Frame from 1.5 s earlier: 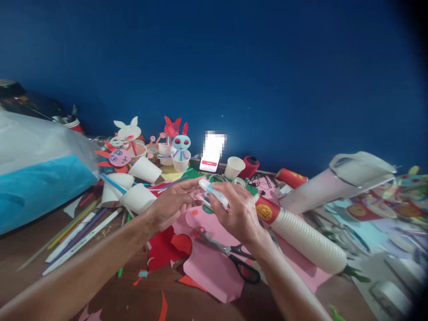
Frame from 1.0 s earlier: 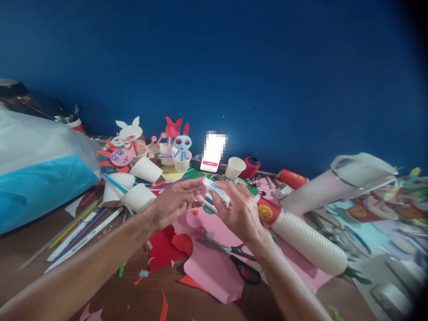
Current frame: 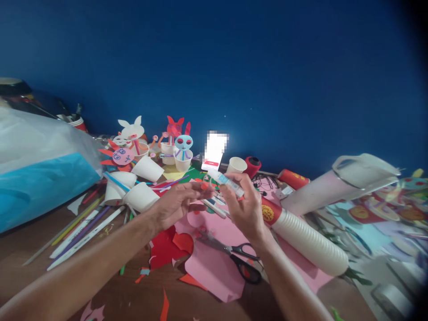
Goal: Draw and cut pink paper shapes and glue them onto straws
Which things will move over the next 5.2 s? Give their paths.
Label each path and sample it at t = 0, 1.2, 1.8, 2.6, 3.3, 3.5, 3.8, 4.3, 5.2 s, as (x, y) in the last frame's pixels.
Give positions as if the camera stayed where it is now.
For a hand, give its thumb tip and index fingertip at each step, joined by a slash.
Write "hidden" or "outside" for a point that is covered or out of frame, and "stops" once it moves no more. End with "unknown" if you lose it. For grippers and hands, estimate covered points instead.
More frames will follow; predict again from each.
white glue stick: (226, 182) (199, 180) (206, 194) (196, 180) (199, 191) (196, 189) (192, 184) stops
left hand: (203, 193)/(209, 187) (202, 185)/(207, 178) (208, 199)/(212, 201) (196, 186)/(198, 187) (196, 187)/(197, 193) (192, 185)/(194, 187) (183, 171)/(185, 170) (189, 178)/(192, 176) (209, 200)/(208, 203)
right hand: (224, 186)/(223, 178) (218, 203)/(213, 203) (226, 220)/(222, 215) (228, 214)/(222, 206) (210, 205)/(212, 200) (198, 192)/(200, 191) (193, 185)/(199, 186) (198, 179)/(199, 174) (213, 206)/(207, 205)

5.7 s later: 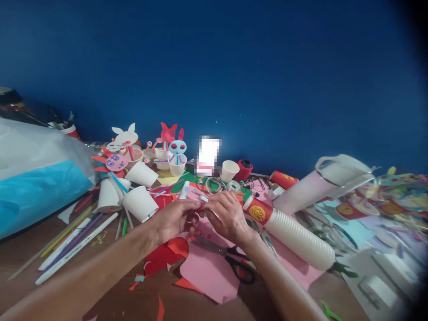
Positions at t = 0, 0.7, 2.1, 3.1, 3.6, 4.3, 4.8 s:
left hand: (202, 205)/(202, 208) (205, 207)/(202, 207) (195, 204)/(189, 206) (203, 207)/(201, 204) (202, 200)/(204, 201) stops
right hand: (208, 210)/(203, 209) (211, 202)/(208, 205) (211, 201)/(211, 204) (213, 198)/(214, 201) stops

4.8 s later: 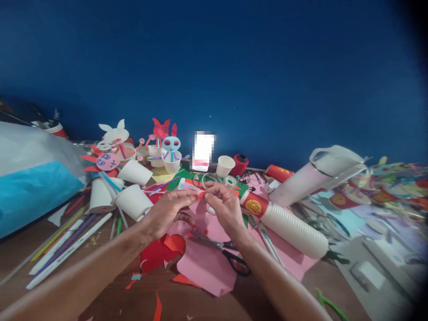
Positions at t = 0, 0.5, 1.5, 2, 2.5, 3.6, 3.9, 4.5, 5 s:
pink paper circle: (199, 204) (199, 204) (193, 209) (194, 209) (196, 203) (197, 202) (198, 203) (197, 194) (195, 197)
left hand: (199, 198)/(202, 198) (199, 199)/(202, 198) (199, 197)/(196, 204) (196, 198)/(196, 203) (198, 196)/(193, 204) (197, 194)/(193, 201) (198, 195)/(196, 202) (194, 192)/(193, 196) (194, 190)/(193, 192)
right hand: (207, 194)/(205, 197) (208, 195)/(210, 192) (203, 196)/(206, 187) (202, 196)/(202, 202) (207, 191)/(204, 199) (206, 190)/(203, 200) (202, 194)/(204, 201) (207, 189)/(206, 198) (203, 192)/(202, 201)

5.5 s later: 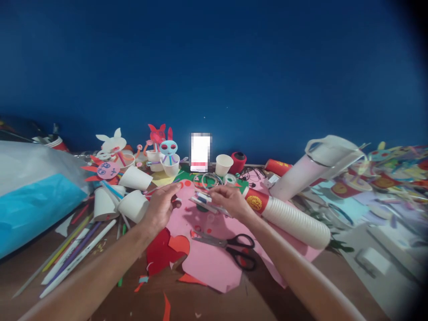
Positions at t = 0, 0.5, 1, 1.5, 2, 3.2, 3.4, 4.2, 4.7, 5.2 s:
white glue stick: (180, 186) (180, 186) (180, 184) (179, 182) (199, 186) (198, 187) (200, 188) (200, 189) (200, 190) (198, 188)
pink paper circle: (185, 190) (187, 197) (186, 223) stops
small red paper circle: (187, 184) (192, 191) (192, 218) stops
left hand: (183, 185)/(181, 187) (185, 190)/(187, 190) (184, 192)/(184, 198) (183, 184)/(181, 182) (200, 183)/(203, 180) (201, 185)/(207, 188) (202, 185)/(207, 188) (202, 187)/(206, 188) (201, 185)/(206, 188) (199, 183)/(203, 186)
right hand: (211, 195)/(208, 197) (214, 217)/(211, 213) (218, 216)/(216, 213) (216, 223)/(212, 216) (213, 190)/(198, 201) (206, 200)/(198, 206) (203, 205)/(200, 195) (207, 200)/(202, 208) (202, 203)/(203, 206) (202, 200)/(199, 209)

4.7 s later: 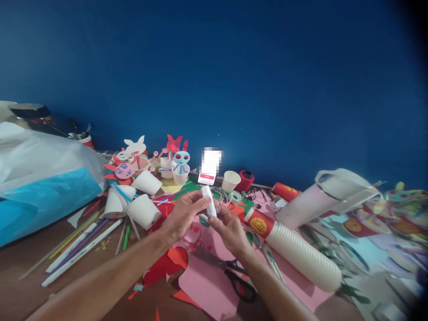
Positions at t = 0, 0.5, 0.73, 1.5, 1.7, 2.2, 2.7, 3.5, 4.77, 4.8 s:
white glue stick: (209, 202) (207, 200) (205, 198) (207, 203) (208, 206) (208, 208) (210, 212) (188, 183) hidden hidden
pink paper circle: (193, 234) (193, 234) (193, 234) (193, 234) (193, 234) (193, 234) (193, 234) (193, 234) (211, 203) (211, 203)
small red paper circle: (197, 230) (197, 230) (197, 230) (197, 230) (197, 230) (197, 230) (197, 230) (197, 230) (214, 202) (214, 201)
clear glue stick cap: hidden hidden (202, 218) (220, 211) (222, 210) (221, 209) (218, 213) (195, 180) hidden hidden
left hand: (211, 198)/(214, 202) (209, 196)/(212, 199) (206, 192)/(208, 194) (212, 208)/(219, 199) (212, 210)/(219, 203) (211, 211)/(217, 207) (214, 216)/(220, 210) (191, 186)/(189, 180) (213, 204)/(215, 211) (214, 206)/(214, 211)
right hand: (209, 216)/(209, 219) (210, 213)/(205, 221) (207, 219)/(209, 217) (221, 214)/(221, 210) (221, 213)/(219, 206) (219, 214)/(218, 205) (218, 216)/(215, 210) (209, 217)/(208, 221) (215, 215)/(211, 214) (214, 215)/(210, 214)

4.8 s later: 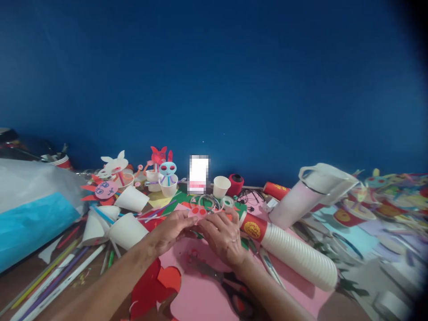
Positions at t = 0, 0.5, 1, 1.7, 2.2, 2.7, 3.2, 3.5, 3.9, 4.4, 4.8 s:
pink paper circle: (198, 215) (199, 216) (200, 219) (194, 224) (195, 217) (181, 257) (179, 261) (178, 260) (183, 263) (176, 252) (151, 220)
small red paper circle: (202, 211) (203, 210) (204, 212) (199, 218) (198, 210) (185, 248) (185, 253) (183, 251) (188, 255) (182, 246) (153, 212)
white marker pen: (192, 228) (192, 228) (192, 228) (192, 228) (192, 228) (192, 228) (192, 228) (190, 226) (196, 218) (203, 206) (203, 225)
left hand: (202, 217)/(203, 223) (200, 216)/(202, 219) (201, 214)/(200, 220) (197, 214)/(197, 219) (192, 207)/(191, 213) (180, 243)/(179, 253) (180, 254)/(181, 262) (179, 252)/(179, 258) (182, 260)/(186, 254) (173, 253)/(176, 237) (151, 222)/(150, 215)
right hand: (204, 227)/(199, 226) (209, 212)/(208, 218) (208, 213)/(211, 223) (200, 221)/(204, 228) (206, 212)/(205, 220) (205, 223)/(204, 229) (202, 232)/(204, 231) (203, 233)/(204, 233) (207, 226)/(208, 228) (215, 214)/(214, 207) (209, 227)/(205, 225)

